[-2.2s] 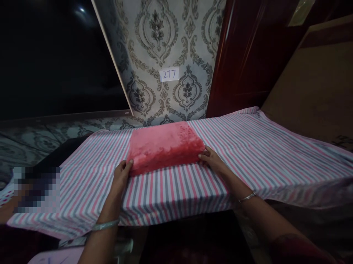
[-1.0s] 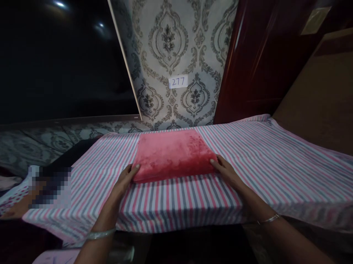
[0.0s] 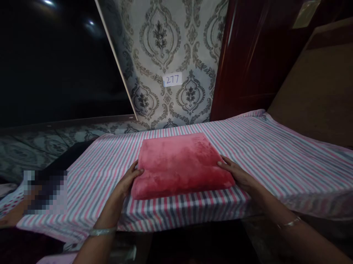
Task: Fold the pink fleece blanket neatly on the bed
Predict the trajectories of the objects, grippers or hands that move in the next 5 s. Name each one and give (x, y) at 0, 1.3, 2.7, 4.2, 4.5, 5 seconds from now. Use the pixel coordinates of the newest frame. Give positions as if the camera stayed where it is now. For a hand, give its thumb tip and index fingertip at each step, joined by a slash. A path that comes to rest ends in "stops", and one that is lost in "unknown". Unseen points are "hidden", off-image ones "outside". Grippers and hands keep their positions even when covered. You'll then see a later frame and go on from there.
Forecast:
right hand: (217, 163)/(213, 157) (196, 136)/(200, 129) (186, 139)/(187, 137) (185, 139)/(186, 137) (185, 138)/(186, 135) (219, 160)/(216, 155)

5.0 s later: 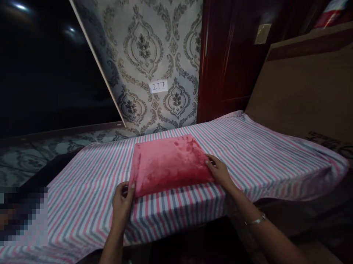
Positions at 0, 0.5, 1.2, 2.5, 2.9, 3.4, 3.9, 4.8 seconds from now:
right hand: (206, 160)/(203, 155) (208, 169)/(208, 170) (209, 180)/(209, 164) (209, 174)/(210, 175) (216, 173)/(216, 174) (214, 173)/(214, 173) (221, 163)/(214, 161) (197, 147)/(198, 143)

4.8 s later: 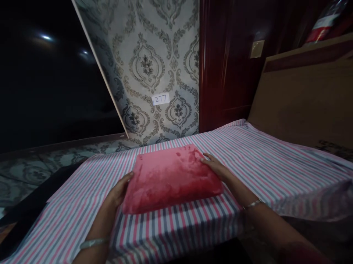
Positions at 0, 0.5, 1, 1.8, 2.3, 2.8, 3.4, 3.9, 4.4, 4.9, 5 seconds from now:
left hand: (137, 174)/(140, 173) (141, 169)/(138, 162) (145, 154)/(142, 154) (139, 156)/(140, 161) (136, 158)/(138, 162) (141, 155)/(139, 159) (137, 190)/(132, 182) (133, 192)/(133, 189) (136, 209)/(127, 194) (139, 207)/(135, 202) (136, 207)/(134, 205)
right hand: (200, 158)/(202, 153) (197, 159)/(196, 150) (189, 146)/(192, 146) (192, 147)/(193, 149) (196, 148)/(194, 151) (193, 149)/(194, 147) (205, 171)/(205, 161) (210, 173)/(209, 170) (217, 192)/(219, 174) (214, 191)/(217, 171) (215, 191)/(215, 173)

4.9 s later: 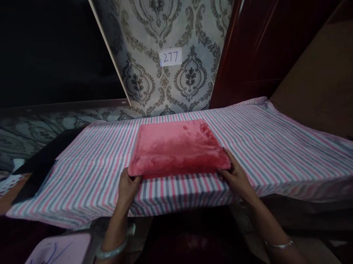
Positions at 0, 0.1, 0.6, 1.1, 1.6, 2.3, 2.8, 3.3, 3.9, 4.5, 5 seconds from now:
pink fleece blanket: (176, 148) (177, 149) (176, 149) (176, 149) (176, 148) (174, 140) (180, 148) (178, 160) (179, 162) (181, 163) (176, 163)
left hand: (141, 173)/(137, 168) (138, 173)/(136, 170) (135, 175)/(130, 166) (140, 177)/(141, 164) (136, 175)/(140, 162) (129, 160)/(129, 148) (116, 109)/(113, 102) (144, 127)/(142, 131) (148, 135)/(147, 131) (144, 132)/(142, 133) (146, 132)/(143, 134)
right hand: (218, 167)/(223, 149) (219, 167)/(221, 150) (221, 168)/(222, 153) (219, 171)/(217, 155) (219, 166)/(215, 156) (220, 129)/(219, 124) (233, 93)/(232, 93) unknown

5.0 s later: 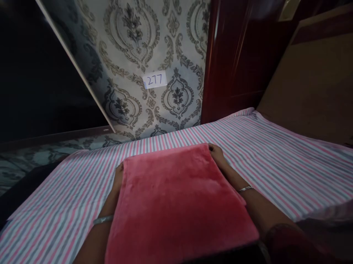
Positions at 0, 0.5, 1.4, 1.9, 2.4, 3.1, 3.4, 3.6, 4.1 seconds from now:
pink fleece blanket: (174, 201) (173, 199) (174, 200) (173, 203) (175, 203) (178, 207) (181, 204) stops
left hand: (135, 164)/(131, 167) (132, 164)/(128, 167) (136, 163)/(136, 164) (133, 184)/(133, 181) (127, 196)/(128, 198) (124, 236)/(122, 239) (115, 238)/(113, 249) (113, 239)/(114, 248) (115, 238)/(117, 245)
right hand: (202, 149)/(203, 151) (205, 147)/(209, 151) (204, 149)/(207, 151) (218, 157)/(215, 168) (219, 174)/(224, 179) (237, 220)/(232, 212) (241, 211)/(240, 213) (243, 212)/(243, 215) (242, 210)/(240, 211)

